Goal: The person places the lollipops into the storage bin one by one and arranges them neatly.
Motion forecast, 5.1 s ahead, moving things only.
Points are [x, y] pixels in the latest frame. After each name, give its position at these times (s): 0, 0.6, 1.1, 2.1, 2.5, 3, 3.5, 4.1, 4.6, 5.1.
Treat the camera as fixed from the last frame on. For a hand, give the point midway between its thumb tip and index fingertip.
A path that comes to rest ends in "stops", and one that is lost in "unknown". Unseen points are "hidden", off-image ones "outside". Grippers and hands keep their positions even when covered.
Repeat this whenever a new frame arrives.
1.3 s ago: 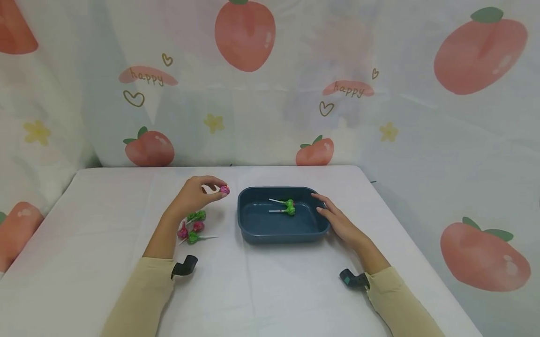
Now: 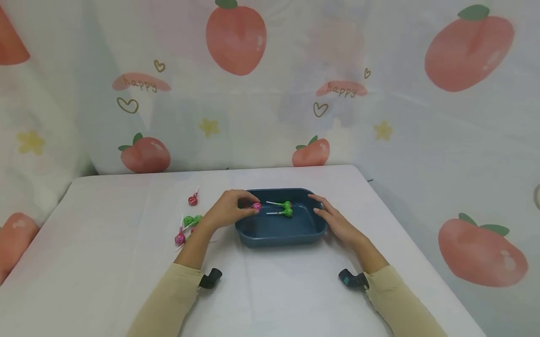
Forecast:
pink lollipop: [255, 206] [266, 206] [276, 210] [290, 219] stops
left hand: [269, 208] [279, 207] [289, 210] [304, 219] [302, 220] [300, 218] [300, 217] [300, 217] [300, 217] [295, 215]

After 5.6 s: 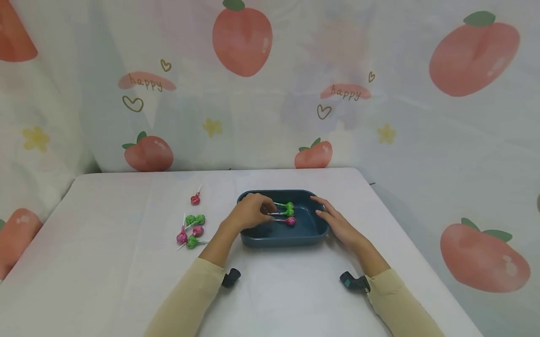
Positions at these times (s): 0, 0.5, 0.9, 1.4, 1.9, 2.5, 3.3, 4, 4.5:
red lollipop: [196, 198] [196, 198] [196, 198] [196, 198] [196, 198] [196, 198] [184, 198] [184, 197] [190, 193]
left hand: [285, 215] [273, 204] [254, 190] [237, 190] [227, 192] [213, 198] [200, 199] [198, 200] [204, 196]

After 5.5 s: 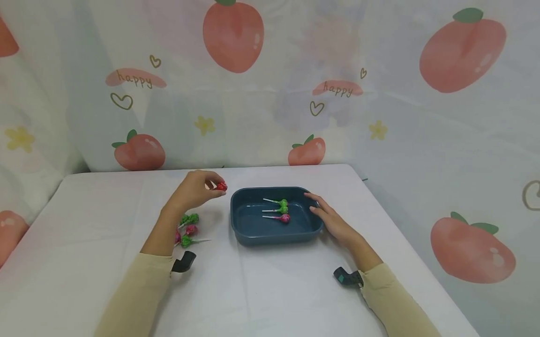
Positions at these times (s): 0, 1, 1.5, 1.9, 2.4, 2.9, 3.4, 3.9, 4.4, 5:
red lollipop: [220, 186] [260, 192] [270, 199] [280, 204] [281, 211] [281, 213] [281, 215] [281, 216] [284, 219] [288, 223]
left hand: [235, 191] [274, 197] [284, 203] [294, 208] [295, 214] [295, 216] [294, 218] [294, 219] [297, 222] [300, 225]

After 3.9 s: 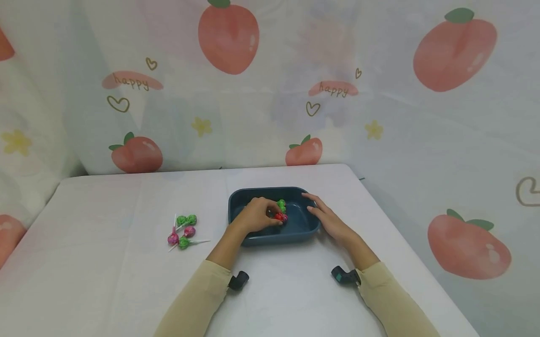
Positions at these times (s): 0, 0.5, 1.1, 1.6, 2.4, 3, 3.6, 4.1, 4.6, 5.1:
red lollipop: [278, 216] [282, 219] [285, 223] [284, 225] stops
left hand: [292, 219] [295, 222] [297, 225] [297, 226] [293, 223] [293, 224] [292, 223] [285, 215] [278, 215] [275, 215]

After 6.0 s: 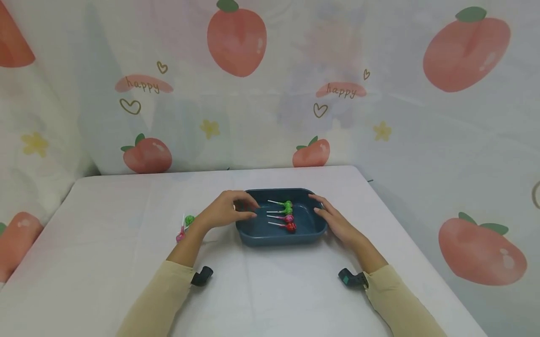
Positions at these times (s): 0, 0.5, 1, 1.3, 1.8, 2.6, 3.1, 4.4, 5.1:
green lollipop: [188, 221] [188, 221] [188, 221] [188, 221] [189, 221] [190, 220] [188, 218] [188, 211] [190, 200]
left hand: [265, 212] [246, 208] [224, 211] [216, 213] [213, 217] [203, 218] [200, 218] [202, 212] [204, 201]

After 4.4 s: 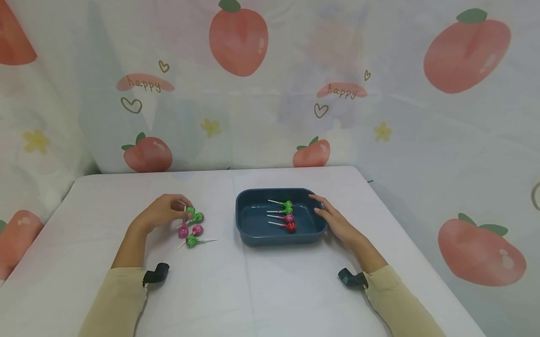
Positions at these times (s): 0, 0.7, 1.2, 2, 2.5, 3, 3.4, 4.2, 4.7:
green lollipop: [189, 210] [190, 199] [197, 199] [213, 199] [223, 202] [246, 202] [254, 207] [272, 214] [285, 219]
left hand: [202, 211] [205, 200] [210, 199] [226, 202] [238, 203] [260, 204] [267, 208] [285, 215] [298, 221]

